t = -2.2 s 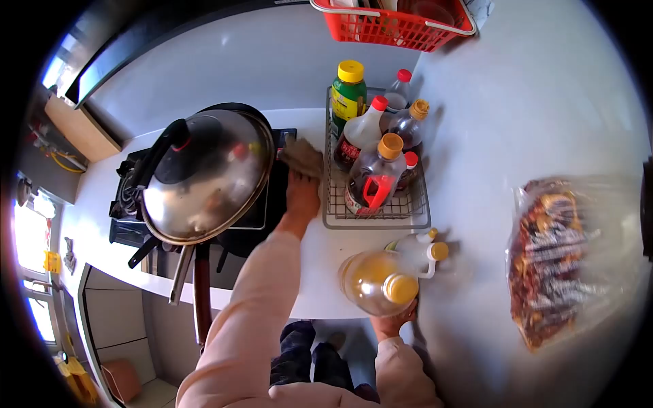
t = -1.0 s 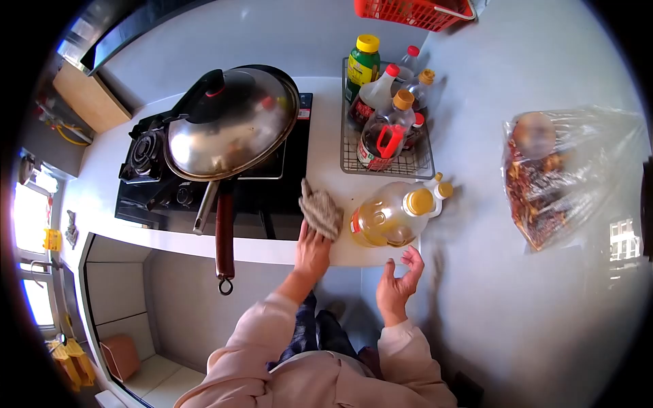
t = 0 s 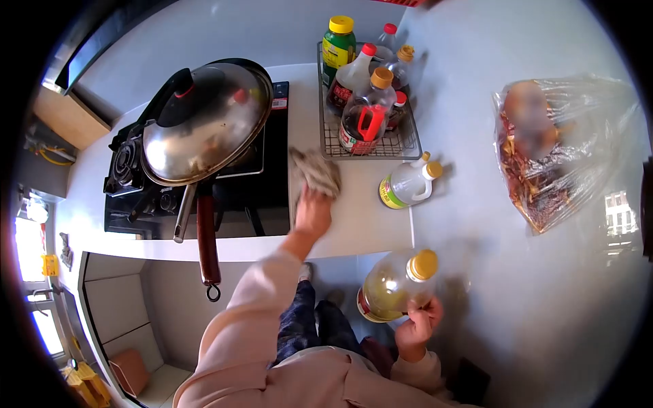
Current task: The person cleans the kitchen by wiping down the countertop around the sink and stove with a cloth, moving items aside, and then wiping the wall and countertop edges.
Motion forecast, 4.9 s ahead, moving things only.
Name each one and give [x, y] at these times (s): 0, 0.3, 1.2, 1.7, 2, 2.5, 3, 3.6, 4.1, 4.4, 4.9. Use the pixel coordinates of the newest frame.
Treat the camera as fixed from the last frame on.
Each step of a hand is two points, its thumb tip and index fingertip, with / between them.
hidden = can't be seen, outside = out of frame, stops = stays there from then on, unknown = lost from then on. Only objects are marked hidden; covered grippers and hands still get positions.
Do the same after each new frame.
gray-brown cleaning cloth: [317, 172] [342, 170] [352, 175] [315, 179] [312, 183] [316, 209] [379, 222] [312, 230] [309, 204] [302, 222] [294, 143]
large cooking oil bottle with yellow cap: [393, 287] [409, 293] [409, 298] [406, 282] [393, 205] [371, 176] stops
left hand: [324, 207]/[330, 197] [343, 202]/[348, 192] [348, 205]/[356, 197] [320, 217]/[327, 203] [318, 215]/[323, 201] [318, 246]/[327, 232] [374, 257]/[381, 246] [309, 253]/[312, 244] [312, 240]/[320, 231] [287, 251]/[289, 239] [310, 174]/[313, 159]
right hand: [410, 303]/[408, 297] [416, 325]/[423, 312] [419, 330]/[418, 319] [422, 312]/[416, 306] [403, 233]/[403, 236] [384, 227]/[410, 213] [393, 227]/[412, 211] [362, 269]/[373, 255] [361, 253]/[376, 240] [360, 258]/[373, 244] [366, 273]/[378, 260]

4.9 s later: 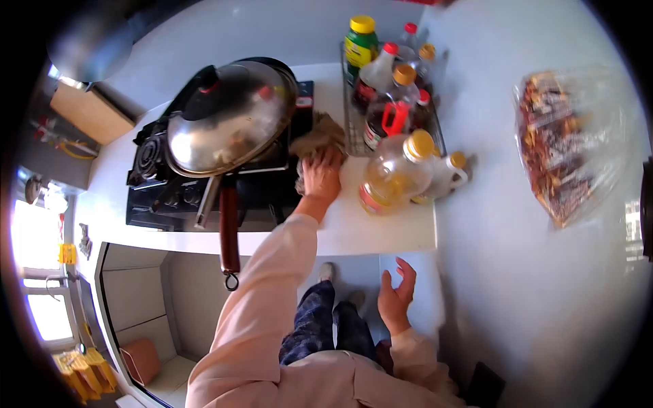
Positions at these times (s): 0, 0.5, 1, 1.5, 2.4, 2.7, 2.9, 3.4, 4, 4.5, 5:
gray-brown cleaning cloth: [318, 141] [320, 163] [313, 291] [400, 236] [391, 234] [243, 242] [294, 243] [207, 239] [267, 256] [246, 248] [192, 248]
left hand: [334, 171]/[337, 157] [331, 203]/[329, 189] [297, 272]/[302, 268] [397, 255]/[413, 245] [392, 253]/[407, 246] [249, 253]/[256, 241] [291, 253]/[304, 242] [206, 253]/[216, 239] [273, 266]/[280, 251] [244, 265]/[251, 248] [198, 262]/[204, 245]
right hand: [387, 274]/[399, 260] [390, 282]/[402, 270] [393, 280]/[405, 270] [400, 289]/[410, 279] [397, 291]/[407, 280] [375, 288]/[386, 276] [366, 292]/[376, 280] [316, 296]/[326, 285] [295, 312]/[305, 300] [320, 322]/[331, 311] [336, 331]/[348, 321]

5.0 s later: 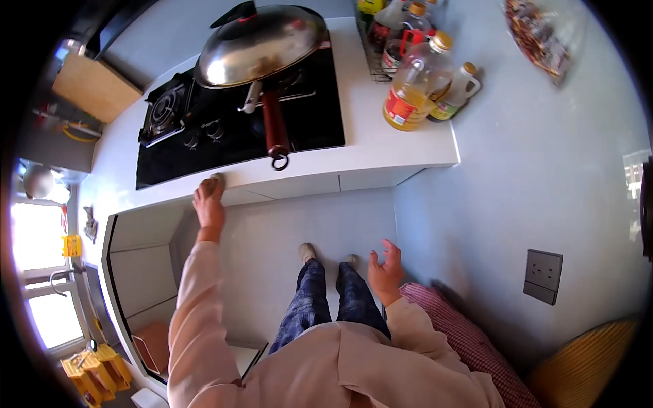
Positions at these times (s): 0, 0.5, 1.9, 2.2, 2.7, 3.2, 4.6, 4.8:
gray-brown cleaning cloth: [214, 183] [350, 162] [129, 205] [180, 186] [194, 185] [141, 203] [145, 201] [145, 221]
left hand: [220, 199]/[227, 177] [342, 177]/[353, 162] [135, 213]/[136, 200] [175, 199]/[180, 182] [194, 198]/[198, 183] [149, 211]/[153, 200] [143, 207]/[147, 207] [138, 211]/[153, 210]
right hand: [374, 254]/[386, 241] [368, 252]/[378, 239] [217, 215]/[225, 202] [224, 215]/[230, 201] [260, 212]/[268, 200] [261, 193]/[267, 176] [157, 209]/[167, 201] [145, 213]/[153, 207]

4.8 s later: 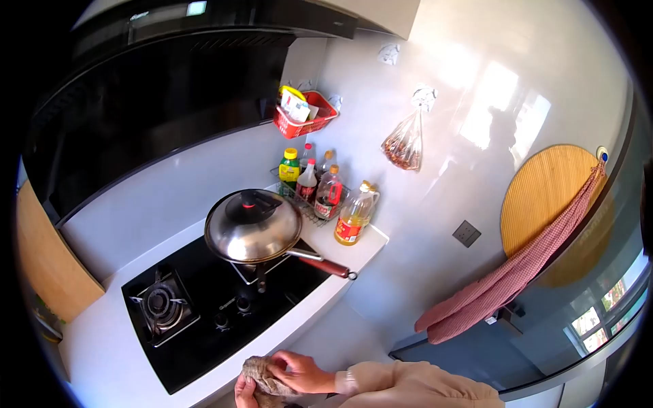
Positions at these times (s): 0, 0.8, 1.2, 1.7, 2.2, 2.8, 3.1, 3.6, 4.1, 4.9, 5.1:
gray-brown cleaning cloth: [266, 379] [449, 186] [471, 86] [482, 108] [411, 85] [402, 98] [455, 55] [383, 112] [389, 100] [368, 83] [345, 55]
left hand: [248, 379]/[260, 371] [449, 200]/[452, 193] [472, 105]/[472, 94] [482, 124]/[484, 111] [408, 96]/[414, 88] [397, 103]/[406, 96] [449, 71]/[458, 63] [379, 120]/[388, 113] [381, 108]/[387, 101] [369, 87]/[367, 83] [350, 63]/[348, 60]
right hand: [270, 368]/[271, 361] [454, 235]/[457, 227] [461, 198]/[464, 192] [469, 165]/[473, 158] [448, 150]/[450, 143] [438, 145]/[440, 136] [438, 143]/[441, 135] [437, 148]/[438, 141] [436, 146]/[437, 140] [438, 154]/[441, 144] [435, 166]/[444, 154]

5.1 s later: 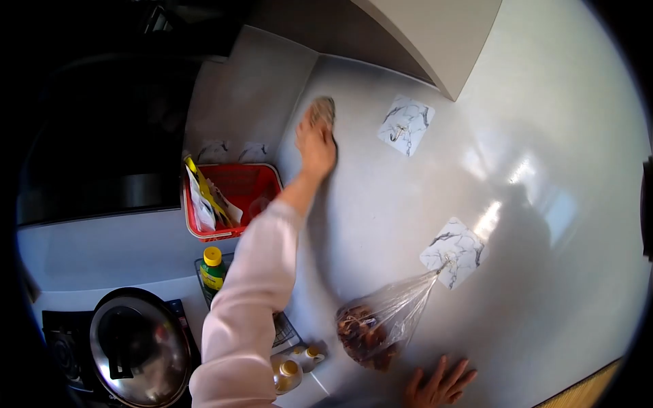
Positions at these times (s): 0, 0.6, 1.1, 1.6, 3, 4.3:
gray-brown cleaning cloth: [322, 114] [319, 73] [312, 74] [319, 187] [322, 249] [359, 202]
left hand: [329, 131]/[327, 124] [326, 92]/[325, 85] [313, 91]/[313, 85] [322, 196]/[321, 187] [326, 259]/[326, 248] [352, 227]/[360, 222]
right hand: [420, 372]/[444, 358] [420, 371]/[442, 358] [419, 372]/[441, 359] [419, 373]/[441, 359] [432, 384]/[449, 366] [424, 376]/[439, 360]

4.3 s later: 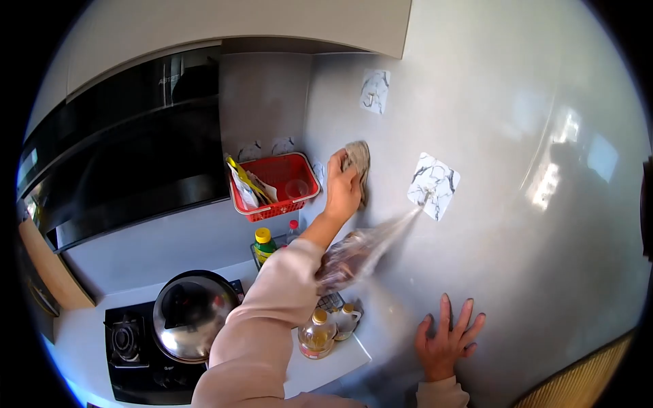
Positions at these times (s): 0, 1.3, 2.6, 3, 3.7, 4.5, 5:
gray-brown cleaning cloth: [356, 161] [359, 216] [336, 115] [335, 163] [355, 246] [445, 323] [423, 373]
left hand: [354, 182]/[360, 177] [357, 230]/[364, 227] [339, 129]/[343, 124] [335, 185]/[344, 174] [349, 251]/[353, 248] [438, 338]/[446, 335] [417, 382]/[424, 381]
right hand: [436, 321]/[447, 302] [430, 317]/[446, 299] [434, 320]/[450, 304] [439, 323]/[451, 306] [435, 328]/[447, 308] outside outside

